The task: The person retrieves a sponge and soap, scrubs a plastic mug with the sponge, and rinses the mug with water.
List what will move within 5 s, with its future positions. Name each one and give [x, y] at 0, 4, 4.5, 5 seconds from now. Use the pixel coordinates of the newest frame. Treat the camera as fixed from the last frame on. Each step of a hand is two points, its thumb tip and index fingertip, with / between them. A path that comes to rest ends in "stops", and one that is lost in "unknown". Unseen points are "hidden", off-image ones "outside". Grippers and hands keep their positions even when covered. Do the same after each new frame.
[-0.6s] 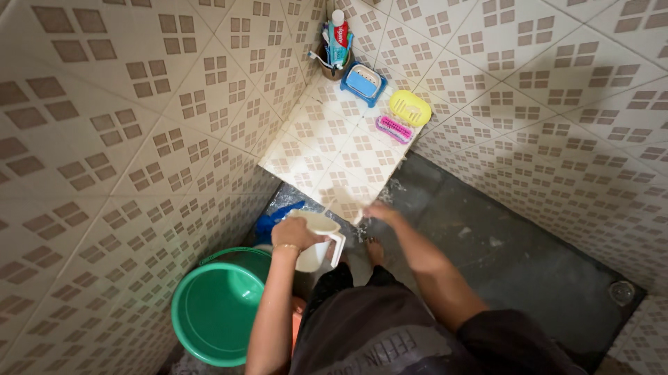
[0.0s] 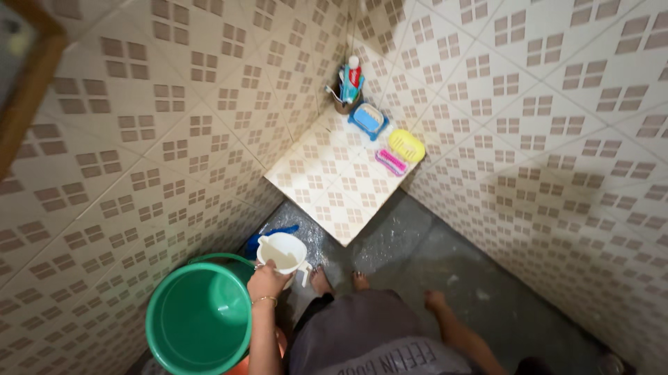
white plastic mug: [283, 254] [312, 211] [308, 256] [313, 227]
left hand: [295, 273]/[273, 269] [326, 226]/[309, 231] [322, 271]/[303, 276] [323, 243]/[308, 247]

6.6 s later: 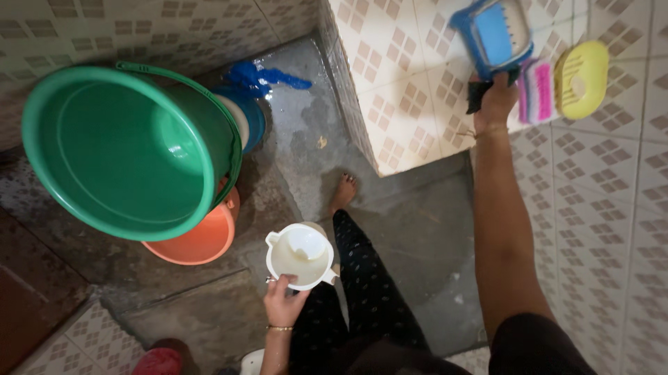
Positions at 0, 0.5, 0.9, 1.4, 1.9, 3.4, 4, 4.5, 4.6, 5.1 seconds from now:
white plastic mug: [301, 255] [327, 256] [357, 262] [394, 182] [414, 189] [443, 218] [401, 189] [323, 245] [313, 259] [297, 264]
dark green scrub sponge: [478, 95] [515, 217] [530, 302] [494, 306] [469, 304] hidden [457, 337] [477, 314] [481, 309] [482, 228]
blue soap dish: [494, 36] [515, 159] [550, 262] [534, 285] [504, 304] hidden [513, 253] stops
pale blue plastic stool: hidden hidden [400, 306] [400, 306] [400, 306] [420, 341] [497, 315] [483, 295] [479, 290] [452, 211]
left hand: [308, 283]/[294, 278] [334, 285]/[320, 280] [359, 290]/[352, 286] [378, 208]/[384, 199] [398, 197]/[404, 195] [428, 225]/[433, 222] [392, 215]/[389, 209] [329, 269]/[324, 265] [321, 284]/[315, 279] [308, 286]/[304, 283]
right hand: [503, 70]/[496, 67] [531, 199]/[523, 195] [545, 292]/[542, 287] [509, 303]/[509, 296] [484, 305]/[482, 302] [396, 345]/[394, 345] [452, 325]/[449, 337] [471, 310]/[477, 312] [472, 304]/[483, 303] [473, 229]/[474, 230]

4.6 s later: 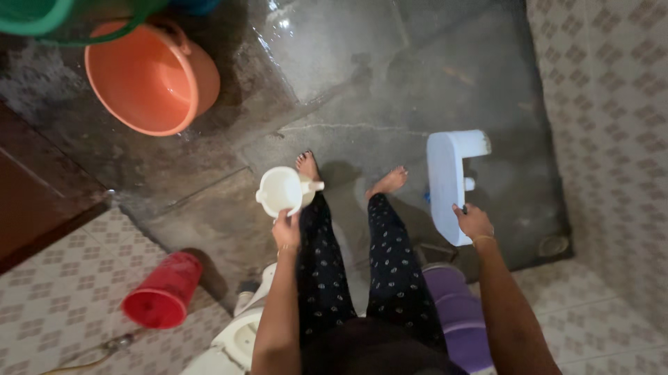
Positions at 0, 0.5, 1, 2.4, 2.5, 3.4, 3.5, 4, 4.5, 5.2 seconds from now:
white plastic mug: [284, 192] [272, 200] [291, 157] [390, 94] [392, 96] [392, 103] [397, 104] [433, 91] [465, 130] [489, 166]
dark green scrub sponge: [463, 209] [449, 125] [450, 159] [390, 203] [377, 195] [364, 185] [359, 193] [374, 256] [433, 215] [461, 248]
pale blue plastic stool: [450, 184] [408, 110] [445, 113] [470, 194] [470, 197] [443, 202] stops
purple plastic bucket: [457, 316] [457, 316] [457, 316] [457, 316] [457, 316] [457, 316] [457, 316] [457, 316] [457, 316] [566, 312]
left hand: [296, 213]/[291, 211] [286, 218]/[282, 217] [299, 182]/[294, 180] [371, 102]/[371, 100] [373, 104]/[372, 102] [373, 113]/[376, 109] [377, 113]/[381, 109] [411, 106]/[411, 99] [444, 142]/[445, 137] [465, 181]/[467, 174]
right hand: [452, 205]/[466, 204] [439, 127]/[443, 130] [441, 156]/[451, 152] [399, 196]/[393, 202] [395, 195]/[390, 198] [376, 182]/[375, 185] [370, 189]/[371, 192] [383, 249]/[373, 253] [432, 221]/[438, 222] [463, 247]/[461, 250]

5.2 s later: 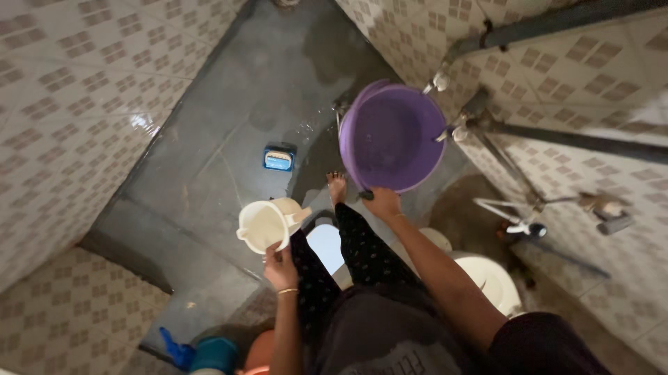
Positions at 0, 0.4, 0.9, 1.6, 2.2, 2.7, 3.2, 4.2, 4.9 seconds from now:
white plastic mug: [268, 225] [232, 238] [223, 240] [230, 229] [274, 266] [255, 250] [240, 257] [204, 302] [183, 239]
dark green scrub sponge: [366, 195] [403, 187] [405, 176] [412, 181] [408, 175] [363, 183] [345, 197] [305, 147] [292, 136]
purple plastic bucket: [394, 138] [375, 145] [367, 157] [370, 156] [379, 114] [358, 119] [353, 124] stops
left hand: [286, 246]/[280, 244] [251, 251]/[247, 254] [241, 255]/[238, 256] [249, 242]/[246, 244] [287, 286]/[281, 283] [269, 273]/[264, 270] [254, 280]/[249, 276] [222, 302]/[218, 305] [196, 255]/[192, 258]
right hand: [363, 196]/[370, 191] [386, 169]/[390, 176] [387, 148]/[392, 152] [394, 163]/[400, 160] [385, 137]/[392, 141] [360, 184]/[365, 166] [339, 201]/[343, 187] [301, 150]/[310, 140] [288, 149]/[291, 130]

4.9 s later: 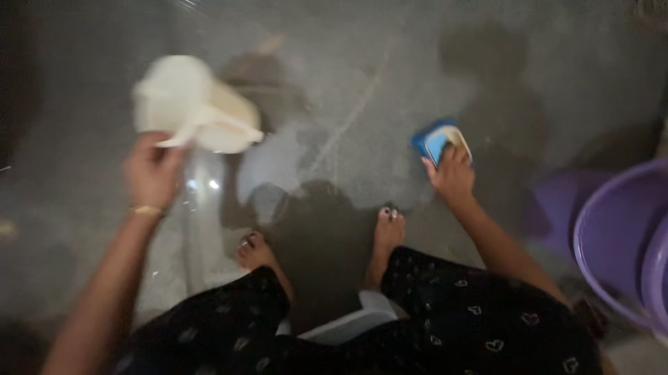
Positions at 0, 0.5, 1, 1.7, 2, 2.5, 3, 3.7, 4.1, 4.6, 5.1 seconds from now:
white plastic mug: [194, 105] [308, 120] [319, 122] [312, 141] [309, 138] [303, 60] [335, 21] [317, 85] [312, 95] [323, 97] [325, 110]
dark green scrub sponge: [446, 154] [442, 158] [438, 163] [323, 125] [313, 114] [291, 89] outside [347, 74] [340, 89] [357, 142] [360, 99]
left hand: [183, 146]/[172, 142] [287, 165]/[276, 149] [303, 164]/[295, 152] [287, 121]/[284, 138] [271, 106]/[269, 125] [289, 34]/[274, 69] outside [279, 47]/[298, 70] [271, 51]/[288, 69] [280, 60]/[300, 71] [289, 69]/[302, 92]
right hand: [422, 161]/[452, 147] [409, 160]/[427, 160] [439, 143]/[437, 144] [326, 124]/[328, 100] [331, 95]/[317, 100] [293, 118]/[318, 54] outside [341, 60]/[351, 20] [329, 95]/[323, 64] [333, 142]/[361, 72] [340, 60]/[337, 66]

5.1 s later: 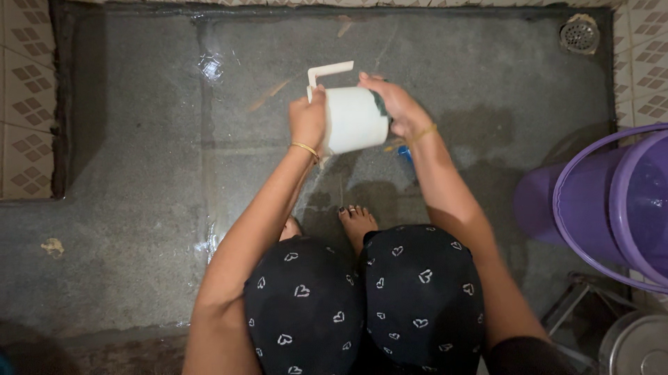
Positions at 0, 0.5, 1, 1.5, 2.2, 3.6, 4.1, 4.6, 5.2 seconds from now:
white plastic mug: [350, 118] [329, 162] [340, 161] [321, 86] [330, 29] outside [354, 24] stops
dark green scrub sponge: [380, 104] [343, 165] [340, 137] [336, 92] [368, 36] outside outside outside outside
left hand: [321, 86]/[330, 105] [313, 139]/[321, 147] [326, 142]/[327, 160] [299, 45]/[314, 55] outside outside outside outside [303, 3]/outside
right hand: [364, 73]/[358, 82] [335, 162]/[334, 142] [345, 123]/[354, 109] [353, 115]/[350, 97] [372, 62]/[363, 3] outside [380, 21]/outside outside [430, 2]/[417, 9]

